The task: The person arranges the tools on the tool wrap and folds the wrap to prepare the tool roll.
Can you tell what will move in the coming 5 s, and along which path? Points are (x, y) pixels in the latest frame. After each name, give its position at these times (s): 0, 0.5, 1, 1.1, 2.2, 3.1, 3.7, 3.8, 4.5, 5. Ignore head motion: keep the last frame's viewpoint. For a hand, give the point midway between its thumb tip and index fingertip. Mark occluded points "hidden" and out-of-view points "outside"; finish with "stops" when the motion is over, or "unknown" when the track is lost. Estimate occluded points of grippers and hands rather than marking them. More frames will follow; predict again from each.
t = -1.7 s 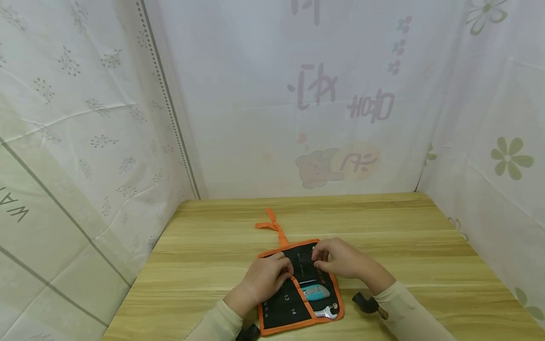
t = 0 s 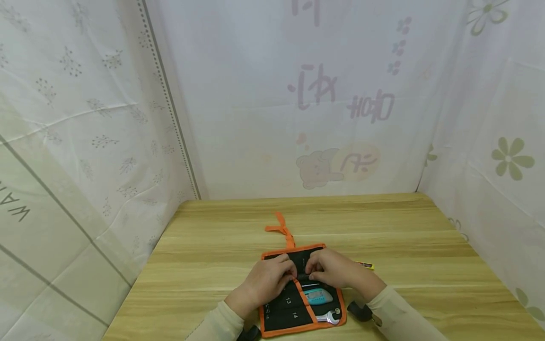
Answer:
right hand: (301, 279) (299, 282) (297, 285) (298, 285) (310, 286) (307, 282) (306, 281) (305, 282) (299, 286) (305, 284)

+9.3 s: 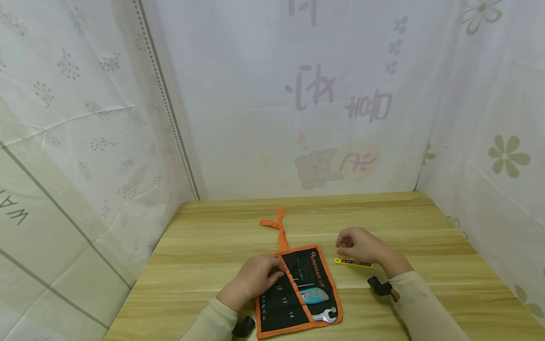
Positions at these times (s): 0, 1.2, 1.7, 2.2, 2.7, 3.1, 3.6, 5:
yellow utility knife: (353, 262) (353, 263) (353, 261) (353, 261) (352, 258) (343, 245) (330, 245) (313, 260)
right hand: (332, 252) (353, 263) (354, 264) (355, 265) (354, 260) (344, 248) (330, 250) (313, 263)

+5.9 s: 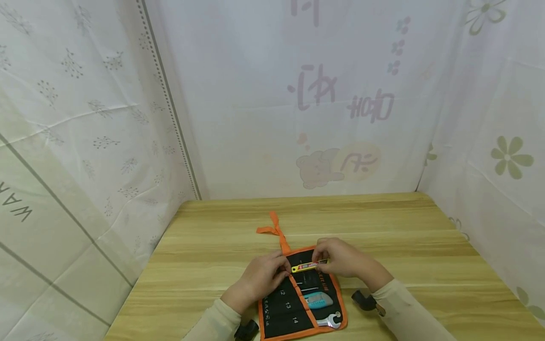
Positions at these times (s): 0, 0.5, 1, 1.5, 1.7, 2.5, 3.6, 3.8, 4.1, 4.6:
yellow utility knife: (310, 265) (309, 266) (306, 269) (303, 272) (302, 271) (302, 272) stops
right hand: (308, 268) (303, 270) (299, 273) (296, 276) (300, 274) (310, 271) (301, 275) (300, 275) stops

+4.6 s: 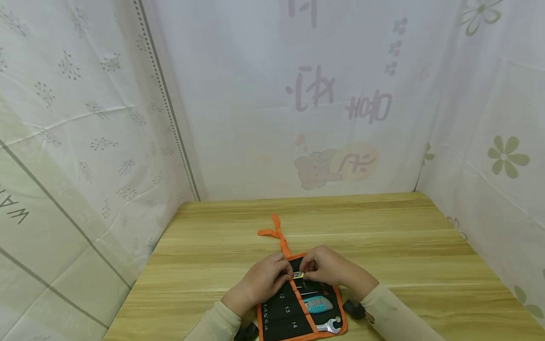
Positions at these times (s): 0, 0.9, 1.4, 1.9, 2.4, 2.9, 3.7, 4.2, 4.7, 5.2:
black tool wrap with orange trim: (300, 296) (300, 296) (300, 296) (300, 297) (300, 296) (300, 296) (299, 283) (299, 276) stops
yellow utility knife: (297, 275) (296, 275) (296, 276) (299, 256) stops
left hand: (284, 279) (285, 278) (285, 278) (285, 277) (275, 281) (273, 299) (274, 289) (275, 280) (276, 279) (279, 292)
right hand: (296, 277) (293, 278) (292, 279) (298, 279) (308, 281) (317, 297) (318, 292) (319, 286) (317, 284) (316, 292)

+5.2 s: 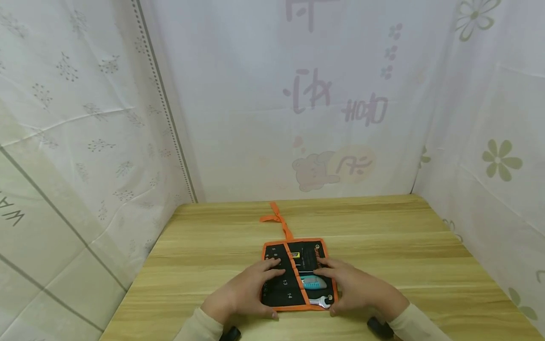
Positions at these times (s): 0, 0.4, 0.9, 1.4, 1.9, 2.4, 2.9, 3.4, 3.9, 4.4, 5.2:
left hand: (276, 294) (273, 299) (271, 295) (268, 298) (268, 296) (268, 289) (269, 286) (269, 288) (269, 291) (269, 297) (270, 282)
right hand: (313, 294) (313, 298) (314, 296) (322, 305) (318, 291) (318, 284) (317, 286) (316, 288) (316, 291) (317, 298) (316, 285)

